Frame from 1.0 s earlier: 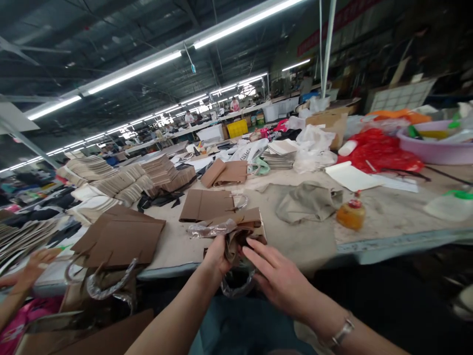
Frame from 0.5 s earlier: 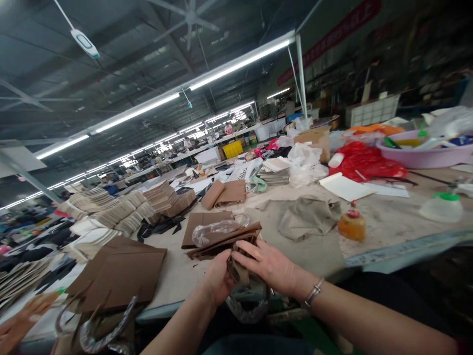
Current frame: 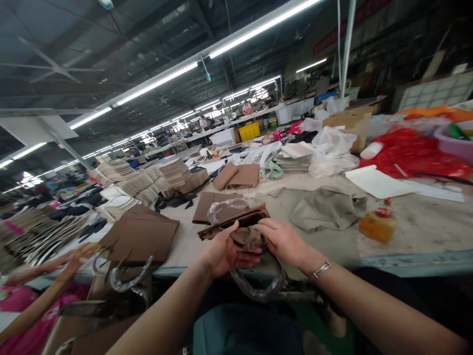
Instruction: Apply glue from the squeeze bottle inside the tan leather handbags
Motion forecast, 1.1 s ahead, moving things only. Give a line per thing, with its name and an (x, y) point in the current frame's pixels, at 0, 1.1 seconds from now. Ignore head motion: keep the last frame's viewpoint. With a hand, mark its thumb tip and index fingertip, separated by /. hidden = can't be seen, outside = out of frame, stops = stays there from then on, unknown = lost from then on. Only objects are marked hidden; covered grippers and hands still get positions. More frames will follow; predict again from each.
tan leather handbag with plastic-wrapped handles: (242, 237) (251, 225)
left hand: (237, 224)/(256, 241) (247, 226)/(248, 222)
right hand: (266, 234)/(253, 232) (277, 222)/(270, 201)

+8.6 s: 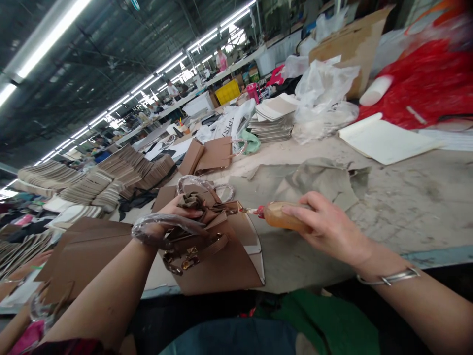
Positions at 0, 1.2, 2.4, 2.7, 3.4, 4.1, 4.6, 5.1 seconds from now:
amber glue squeeze bottle with red cap: (282, 215) (288, 236) (290, 229) (288, 224) (295, 235) (285, 229) (287, 240) (284, 231)
right hand: (302, 221)/(281, 214) (305, 236)/(284, 230) (309, 234)/(288, 224) (304, 230)/(286, 219) (314, 239)/(290, 230) (303, 234)/(282, 222) (301, 243)/(284, 241) (302, 237)/(280, 230)

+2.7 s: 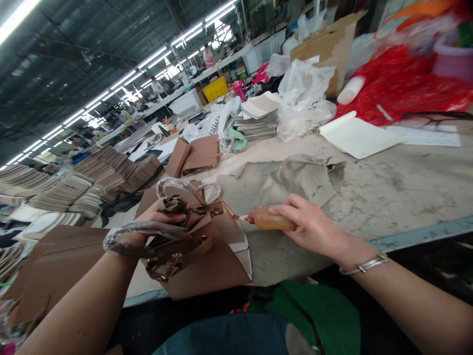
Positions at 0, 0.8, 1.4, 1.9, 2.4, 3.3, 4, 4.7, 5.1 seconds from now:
amber glue squeeze bottle with red cap: (272, 219) (279, 229) (270, 224) (272, 234) (269, 226) (280, 238) (274, 233) (278, 230) (276, 227)
left hand: (186, 215)/(185, 203) (184, 217)/(185, 207) (184, 215)/(184, 204) (182, 216)/(182, 207) (185, 216)/(184, 207) (189, 216)/(187, 205) (192, 218)/(191, 210) (193, 220)/(192, 211) unknown
right hand: (288, 223)/(270, 214) (296, 231)/(274, 224) (286, 227)/(266, 218) (285, 236)/(269, 235) (285, 231)/(265, 226) (295, 237)/(279, 235) (288, 235)/(270, 228) (285, 232)/(273, 227) (286, 226)/(273, 223)

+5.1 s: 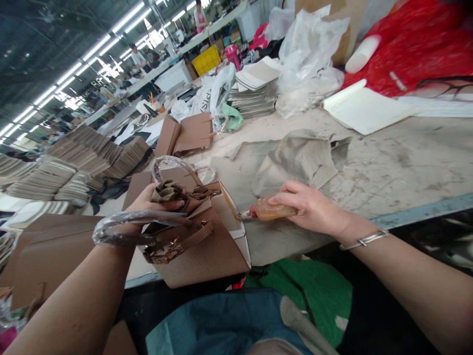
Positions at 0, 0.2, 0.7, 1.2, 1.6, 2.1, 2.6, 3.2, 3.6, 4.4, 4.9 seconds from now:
tan leather handbag with plastic-wrapped handles: (195, 231) (196, 231) (196, 231) (197, 232) (194, 243) (192, 246) (196, 235) (196, 240) (195, 236) (197, 249) (197, 252)
amber glue squeeze bottle with red cap: (273, 209) (273, 213) (270, 210) (271, 215) (279, 212) (272, 215) (273, 212) (265, 210) (262, 208) (271, 210) (272, 212)
right hand: (284, 208)/(270, 205) (283, 211)/(267, 208) (281, 210)/(265, 205) (282, 214)/(266, 211) (292, 213)/(271, 207) (286, 215)/(266, 209) (284, 213)/(267, 208) (275, 212)/(262, 205) (271, 210)/(261, 201) (277, 212)/(264, 204) (280, 214)/(267, 208)

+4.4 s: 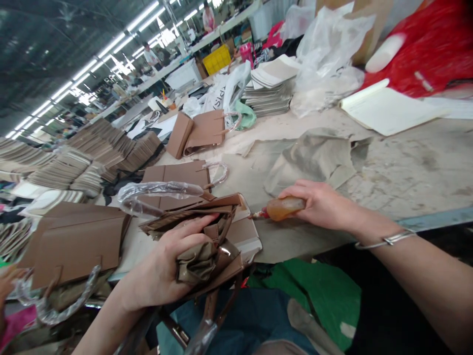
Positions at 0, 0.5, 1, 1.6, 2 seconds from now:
right hand: (291, 210)/(278, 201) (295, 212)/(281, 205) (292, 206)/(280, 199) (298, 212)/(284, 207) (300, 213)/(283, 208)

